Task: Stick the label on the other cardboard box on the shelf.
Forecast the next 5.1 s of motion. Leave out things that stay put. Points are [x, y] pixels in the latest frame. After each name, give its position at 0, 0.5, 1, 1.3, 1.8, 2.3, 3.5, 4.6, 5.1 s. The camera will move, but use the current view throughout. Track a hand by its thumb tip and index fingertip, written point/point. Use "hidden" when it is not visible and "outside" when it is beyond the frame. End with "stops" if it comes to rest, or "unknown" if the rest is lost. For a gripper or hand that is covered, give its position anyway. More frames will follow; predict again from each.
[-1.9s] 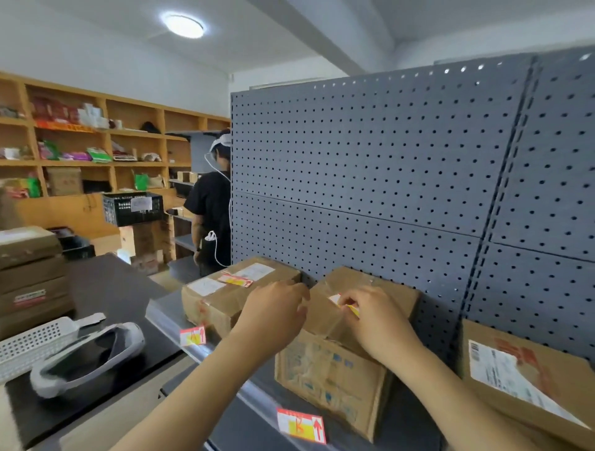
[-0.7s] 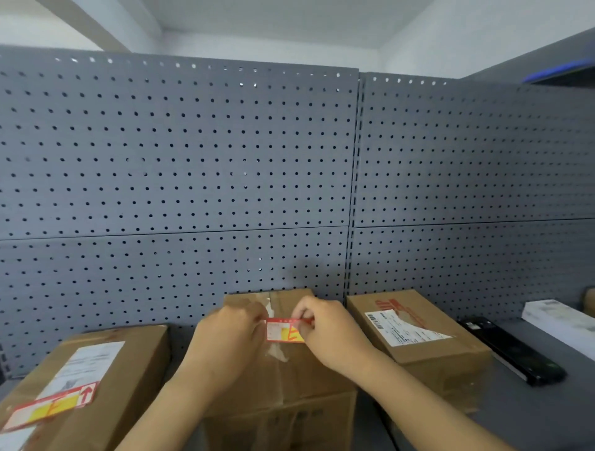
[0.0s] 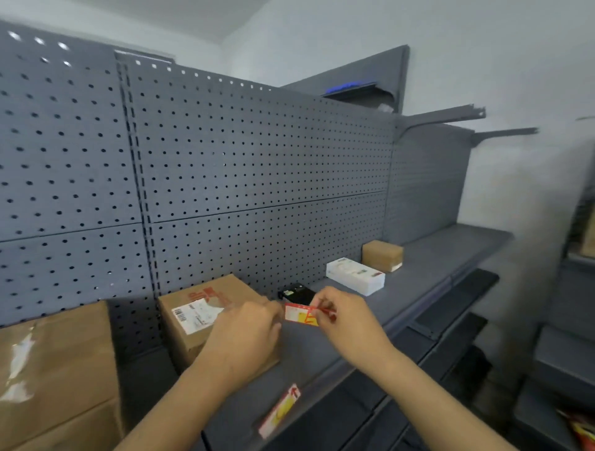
red and yellow label marked E: [305, 315] [465, 311] [467, 280] [475, 272] [458, 280] [432, 291] [431, 287] [432, 294] [432, 295]
left hand: [281, 314]/[286, 312] [435, 306]/[432, 303] [441, 272]/[440, 269] [446, 269]/[442, 268] [415, 294]/[413, 292] [409, 308]/[408, 305] [410, 312]/[405, 304] [412, 316]/[407, 305] [416, 313]/[409, 301]
right hand: [314, 311]/[311, 310] [471, 310]/[470, 308] [473, 279]/[470, 278] [478, 272]/[476, 272] [453, 280]/[454, 280] [428, 290]/[428, 290] [423, 286]/[423, 287] [420, 290]/[418, 292] [417, 289]/[410, 287]

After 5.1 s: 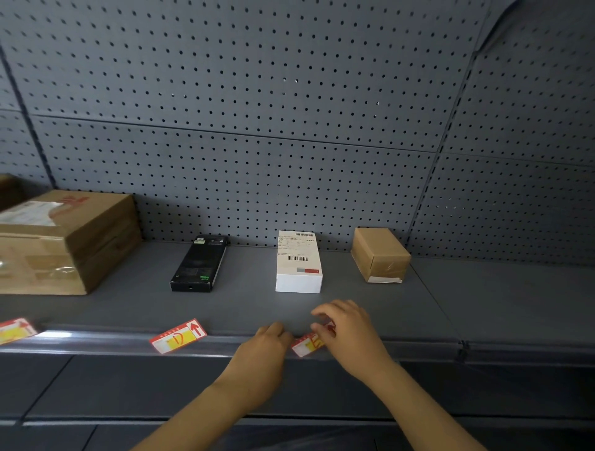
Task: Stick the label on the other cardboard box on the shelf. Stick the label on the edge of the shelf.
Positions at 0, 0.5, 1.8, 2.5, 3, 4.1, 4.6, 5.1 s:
left hand: [282, 350]/[297, 330] [198, 321]/[211, 298] outside outside outside outside outside outside
right hand: [313, 320]/[311, 310] [247, 302]/[240, 298] outside outside outside outside outside unknown

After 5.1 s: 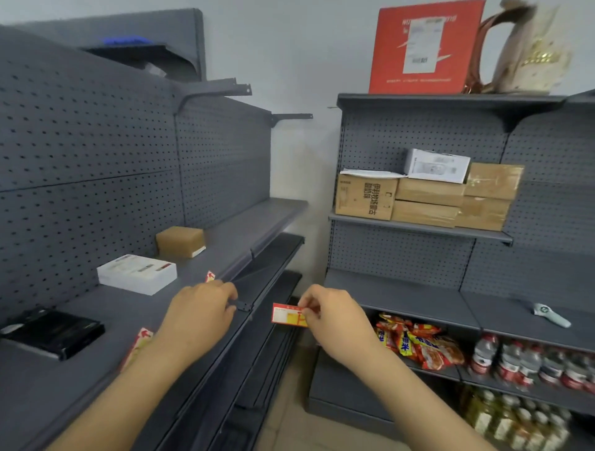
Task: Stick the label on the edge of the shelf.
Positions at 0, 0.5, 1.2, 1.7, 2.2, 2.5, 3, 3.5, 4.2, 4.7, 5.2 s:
red and yellow label marked F: [290, 315] [336, 264] [292, 238] [268, 238] [257, 240] [254, 241] [253, 242] [253, 242] [249, 245] [246, 251] [247, 253]
left hand: [235, 300]/[238, 292] [291, 256]/[289, 252] [261, 248]/[257, 248] [235, 264]/[233, 264] [238, 267]/[235, 261] [237, 269]/[233, 261] [241, 271]/[234, 264] [239, 271]/[230, 264] [237, 270]/[231, 263] stops
right hand: [304, 306]/[297, 305] [341, 260]/[337, 259] [294, 238]/[292, 238] [266, 237]/[263, 238] [254, 240]/[253, 241] [250, 241]/[249, 242] [249, 241]/[248, 243] [249, 242]/[248, 243] [244, 242]/[242, 245] [241, 247]/[237, 250] [240, 252]/[234, 250]

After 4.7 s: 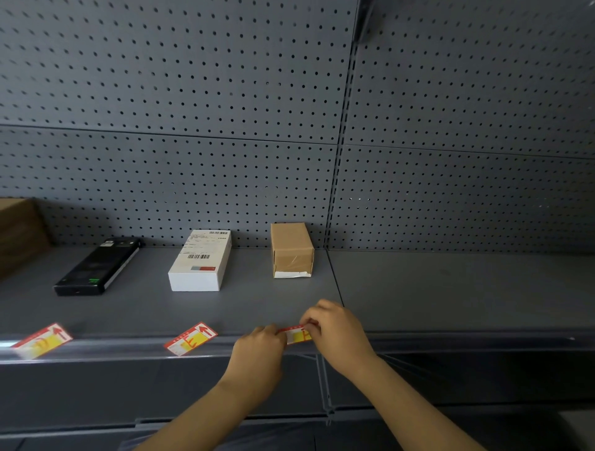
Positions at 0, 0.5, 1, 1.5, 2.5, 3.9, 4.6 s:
red and yellow label marked E: [191, 339] [191, 339] [191, 339] [191, 339] [191, 339] [183, 349] [173, 350]
red and yellow label marked F: [297, 335] [293, 341] [302, 338] [298, 347] hidden [292, 346] [292, 346]
left hand: [273, 347]/[282, 337] [276, 342]/[285, 332] [289, 338]/[293, 324] [280, 343]/[286, 330] [225, 367]/[236, 358] [146, 351]/[162, 337] [140, 351]/[163, 332]
right hand: [308, 318]/[301, 319] [299, 327]/[295, 315] [314, 325]/[310, 322] [313, 334]/[309, 337] [274, 340]/[261, 331] [190, 349]/[188, 346] [180, 346]/[174, 341]

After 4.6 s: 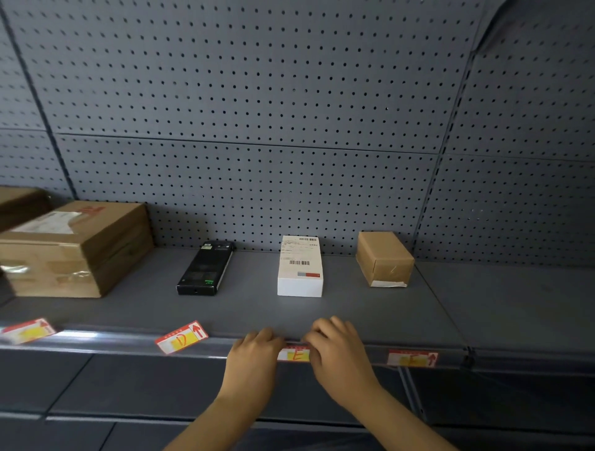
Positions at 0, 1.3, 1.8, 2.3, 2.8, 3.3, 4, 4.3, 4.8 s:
red and yellow label marked D: [181, 338] [178, 345] [178, 348] [167, 347] [191, 348] stops
red and yellow label marked C: [28, 331] [28, 331] [28, 331] [28, 331] [47, 330] [42, 336] [50, 342] [47, 342] [66, 342]
left hand: [270, 352]/[286, 336] [130, 378]/[142, 360] [118, 396]/[133, 368] [120, 380]/[125, 368] [20, 359]/[19, 341] outside outside outside outside
right hand: [310, 351]/[304, 346] [181, 338]/[181, 338] [184, 372]/[180, 362] [171, 379]/[162, 361] [34, 321]/[39, 306] [13, 327]/[14, 331] [34, 358]/[20, 350] [28, 347]/[18, 343] outside

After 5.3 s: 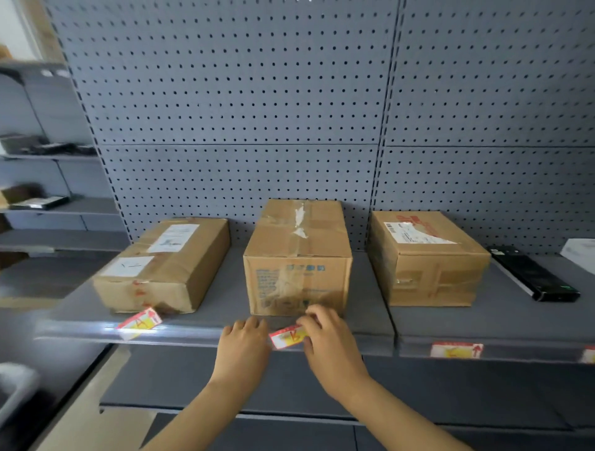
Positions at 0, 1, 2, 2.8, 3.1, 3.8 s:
red and yellow label marked A: [139, 323] [139, 323] [135, 321] [148, 331] [143, 336] [142, 335]
left hand: [264, 346]/[265, 333] [270, 335]/[274, 330] [165, 326]/[173, 317] [116, 323]/[123, 320] [106, 325]/[119, 320] [103, 326]/[119, 317]
right hand: [310, 334]/[299, 322] [316, 337]/[304, 332] [193, 331]/[194, 319] [152, 323]/[150, 319] [153, 360]/[141, 347] [139, 324]/[144, 313]

